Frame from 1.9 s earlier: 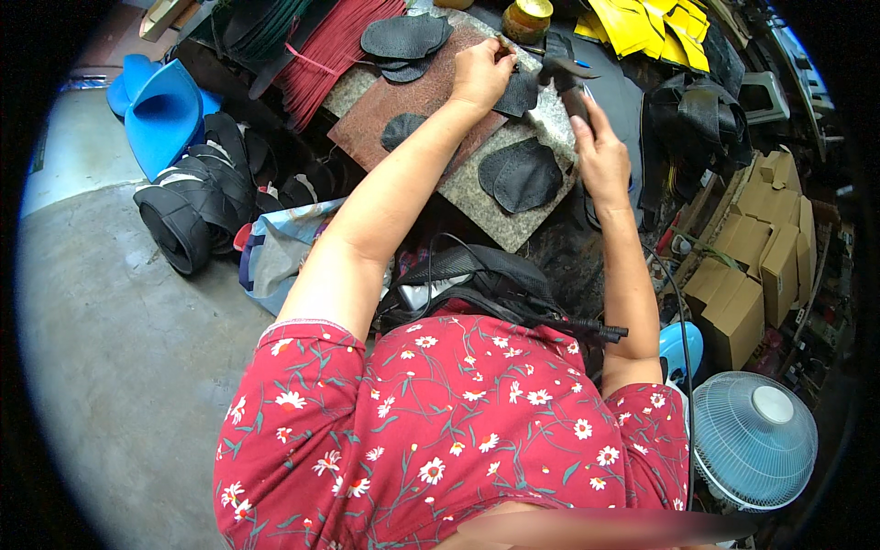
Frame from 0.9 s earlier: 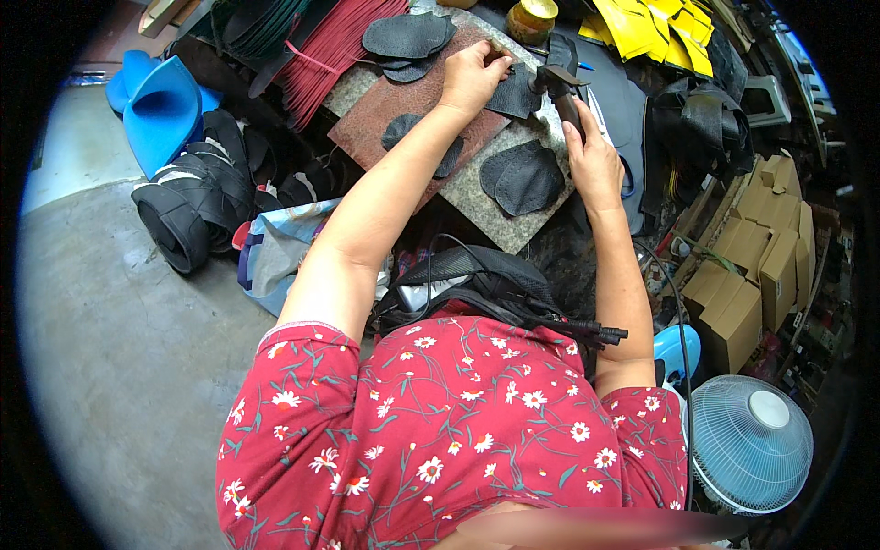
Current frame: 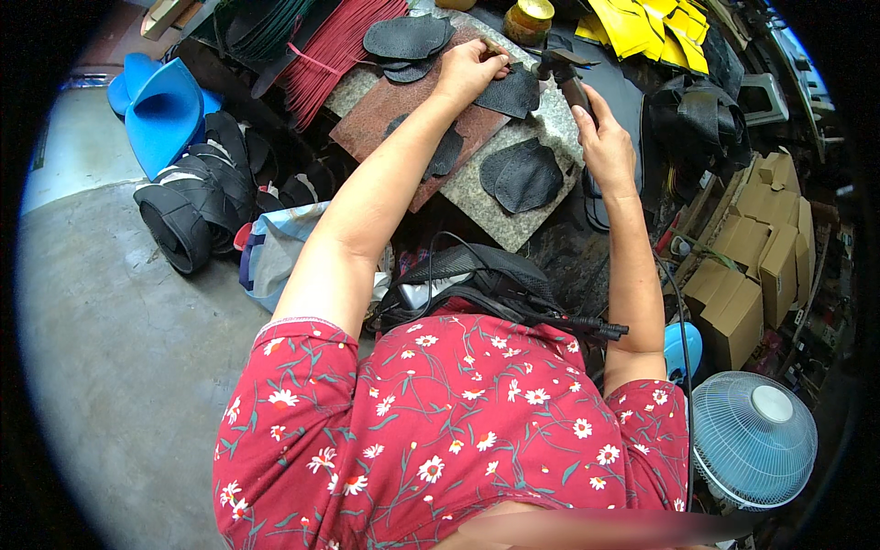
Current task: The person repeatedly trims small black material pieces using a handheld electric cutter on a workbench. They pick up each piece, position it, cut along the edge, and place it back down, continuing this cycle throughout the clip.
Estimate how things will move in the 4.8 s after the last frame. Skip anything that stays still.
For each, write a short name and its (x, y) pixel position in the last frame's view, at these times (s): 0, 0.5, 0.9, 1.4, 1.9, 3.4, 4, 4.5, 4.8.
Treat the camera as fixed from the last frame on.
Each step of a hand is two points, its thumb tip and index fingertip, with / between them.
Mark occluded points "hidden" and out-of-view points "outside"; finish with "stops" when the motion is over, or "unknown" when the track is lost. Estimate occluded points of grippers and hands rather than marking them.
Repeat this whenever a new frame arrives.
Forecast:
claw hammer with dark handle: (573, 92) (587, 89) (557, 98) (592, 87) (638, 74) (560, 113) (561, 112) (576, 105) (550, 116)
small metal punch: (492, 49) (528, 56) (478, 41) (489, 44) (529, 49) (481, 58) (487, 62) (523, 70) (490, 60)
black leather piece: (510, 92) (524, 94) (506, 91) (507, 93) (518, 94) (508, 72) (509, 70) (497, 58) (510, 64)
left hand: (506, 57)/(506, 55) (524, 62)/(522, 54) (495, 41)/(499, 44) (504, 50)/(501, 49) (522, 58)/(518, 51) (498, 68)/(498, 67) (500, 69)/(500, 69) (519, 81)/(517, 70) (504, 66)/(502, 65)
right hand: (576, 106)/(583, 88) (579, 101)/(591, 77) (558, 115)/(569, 90) unknown

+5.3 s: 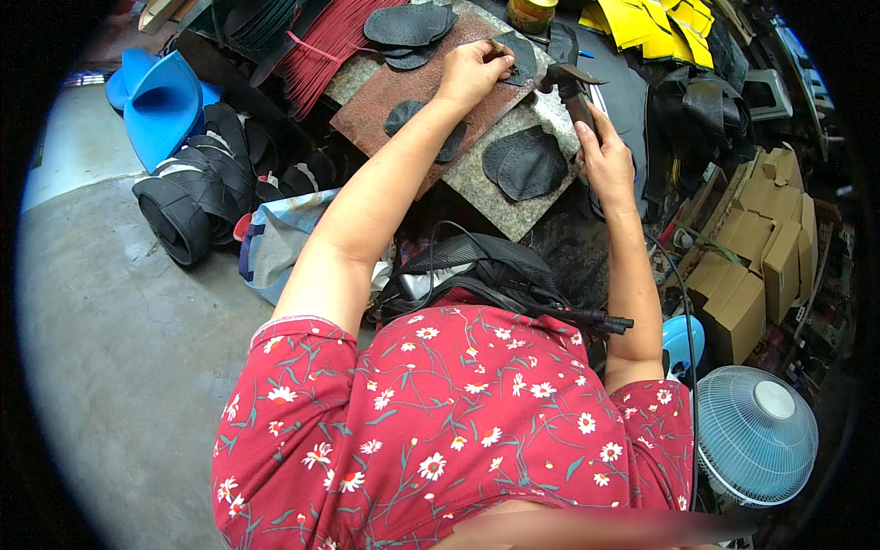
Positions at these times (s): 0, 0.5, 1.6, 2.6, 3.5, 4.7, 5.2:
claw hammer with dark handle: (577, 106) (586, 95) (584, 111) (557, 99) (607, 97) (573, 96) (604, 117)
small metal punch: (495, 48) (528, 58) (489, 57) (487, 47) (531, 65) hidden hidden
black leather piece: (514, 58) (498, 43) (505, 55) (508, 49) (494, 49) (512, 56) (485, 30)
left hand: (512, 58)/(511, 57) (524, 66)/(520, 60) (500, 63)/(499, 61) (504, 54)/(506, 57) (524, 73)/(525, 63) (497, 48)/(491, 40) (473, 26)/(459, 10)
right hand: (579, 121)/(585, 105) (581, 110)/(591, 88) (586, 129)/(595, 110) (560, 115)/(568, 95) (605, 116)/(623, 86) (572, 114)/(581, 97) (603, 136)/(606, 118)

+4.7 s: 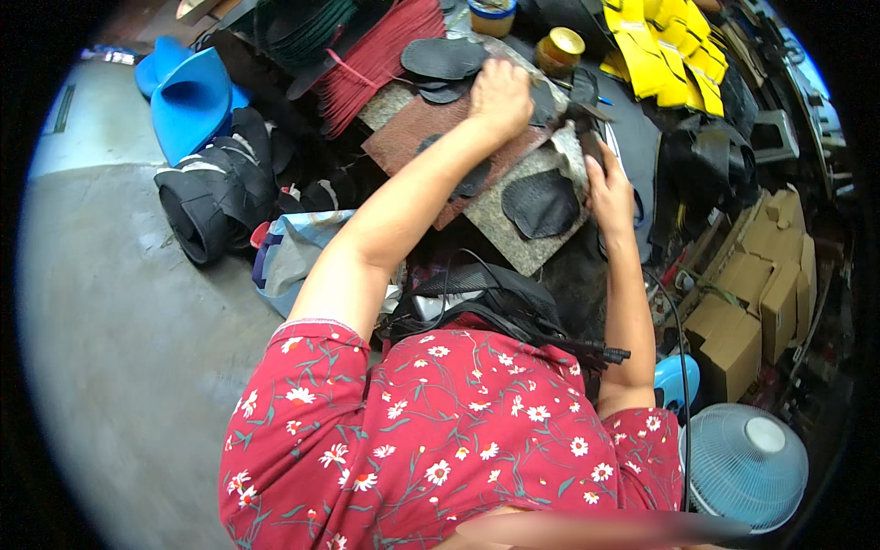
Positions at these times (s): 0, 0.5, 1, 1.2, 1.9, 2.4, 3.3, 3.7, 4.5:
claw hammer with dark handle: (590, 142) (617, 163) (619, 178) (621, 184) (613, 157) (590, 146) (589, 145) (622, 119) (586, 140)
small metal punch: hidden hidden (559, 174) (567, 185) (544, 103) (524, 50) (527, 72) (564, 84) (526, 73)
black leather piece: (536, 98) (514, 71) (433, 58) stops
black leather piece: (542, 203) (542, 203) (553, 209) (558, 210) (540, 118) (535, 120) (539, 123) (548, 125) (539, 122)
left hand: (524, 89)/(518, 81) (504, 67)/(492, 50) (544, 206)/(537, 171) (542, 210)/(547, 186) (525, 99)/(515, 80) (535, 69)/(523, 68) (543, 84)/(540, 81) (555, 93)/(552, 84) (545, 81)/(540, 81)
right hand: (588, 158)/(597, 143) (615, 181)/(619, 164) (615, 193)/(621, 177) (616, 199)/(622, 182) (609, 173)/(619, 155) (588, 161)/(600, 140) (589, 158)/(600, 141) (616, 133)/(635, 108) (585, 154)/(597, 135)

